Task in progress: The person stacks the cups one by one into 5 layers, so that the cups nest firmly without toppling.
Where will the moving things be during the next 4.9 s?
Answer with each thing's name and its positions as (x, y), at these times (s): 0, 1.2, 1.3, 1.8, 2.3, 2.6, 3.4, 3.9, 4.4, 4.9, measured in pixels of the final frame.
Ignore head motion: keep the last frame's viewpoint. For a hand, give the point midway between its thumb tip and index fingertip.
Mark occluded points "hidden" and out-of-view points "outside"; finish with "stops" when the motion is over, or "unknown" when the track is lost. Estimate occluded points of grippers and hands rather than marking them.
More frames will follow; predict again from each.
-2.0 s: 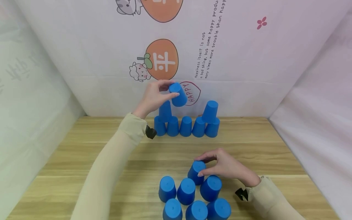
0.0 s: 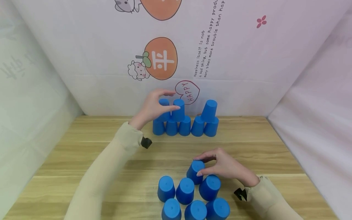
blue plastic cup: (195, 172) (195, 172) (195, 172) (195, 172) (195, 171) (196, 172) (197, 139) (200, 109) (197, 101) (194, 107)
left hand: (181, 100) (170, 171) (171, 175) (172, 183) stops
right hand: (200, 166) (199, 165) (199, 165) (200, 166) (199, 166) (199, 166) (203, 134) (206, 102) (201, 94) (197, 100)

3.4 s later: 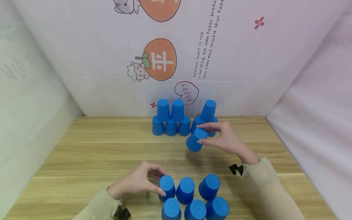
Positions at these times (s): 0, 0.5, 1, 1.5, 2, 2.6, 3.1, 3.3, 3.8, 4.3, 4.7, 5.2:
blue plastic cup: (196, 139) (199, 109) (196, 102) (193, 108) stops
right hand: (202, 134) (205, 103) (200, 95) (196, 101) (195, 102) (196, 103) (200, 97) (203, 98) (204, 124) (194, 164) (189, 181) (189, 186)

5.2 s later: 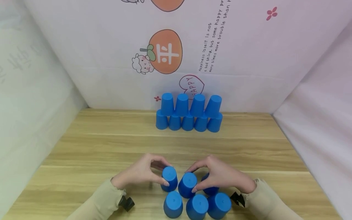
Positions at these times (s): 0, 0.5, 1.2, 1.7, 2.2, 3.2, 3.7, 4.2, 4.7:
blue plastic cup: (169, 178) (169, 156) (171, 116) (174, 87) stops
left hand: (174, 174) (174, 152) (175, 110) (178, 80) (181, 77) (175, 77) (179, 108) (182, 143) (179, 171)

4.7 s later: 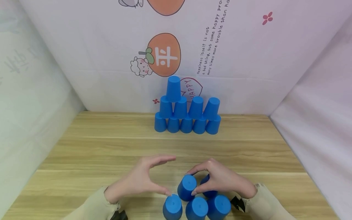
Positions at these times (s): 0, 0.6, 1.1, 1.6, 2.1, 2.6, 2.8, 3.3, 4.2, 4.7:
blue plastic cup: (187, 188) (188, 187) (189, 181) (196, 143) (197, 98) (198, 79) (195, 81) (191, 89) stops
left hand: (178, 173) (181, 200) (179, 205) stops
right hand: (192, 184) (193, 184) (195, 175) (202, 140) (203, 92) (205, 71) (201, 73) (194, 81) (203, 81) (213, 106)

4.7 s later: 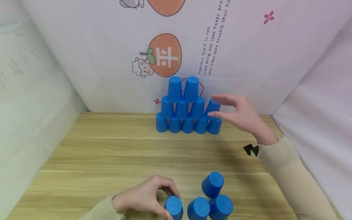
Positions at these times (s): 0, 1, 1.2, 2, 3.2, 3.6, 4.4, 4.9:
blue plastic cup: (213, 185) (213, 185) (213, 185) (212, 184) (213, 132) (217, 109) (216, 81) (210, 86)
right hand: (214, 106) (218, 162) (216, 170) (215, 181) (220, 126) (224, 103) (224, 71) (214, 77)

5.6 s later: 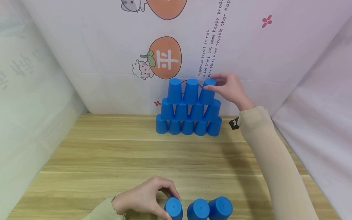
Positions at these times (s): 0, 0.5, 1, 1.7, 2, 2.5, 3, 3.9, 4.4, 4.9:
blue plastic cup: (221, 208) (221, 208) (221, 208) (221, 208) (221, 208) (221, 208) (221, 208) (217, 178) (220, 113) (214, 68)
right hand: (211, 81) (221, 78) (229, 101) (236, 144) (230, 160) (223, 186) (221, 202) (221, 174) (225, 107) (220, 57)

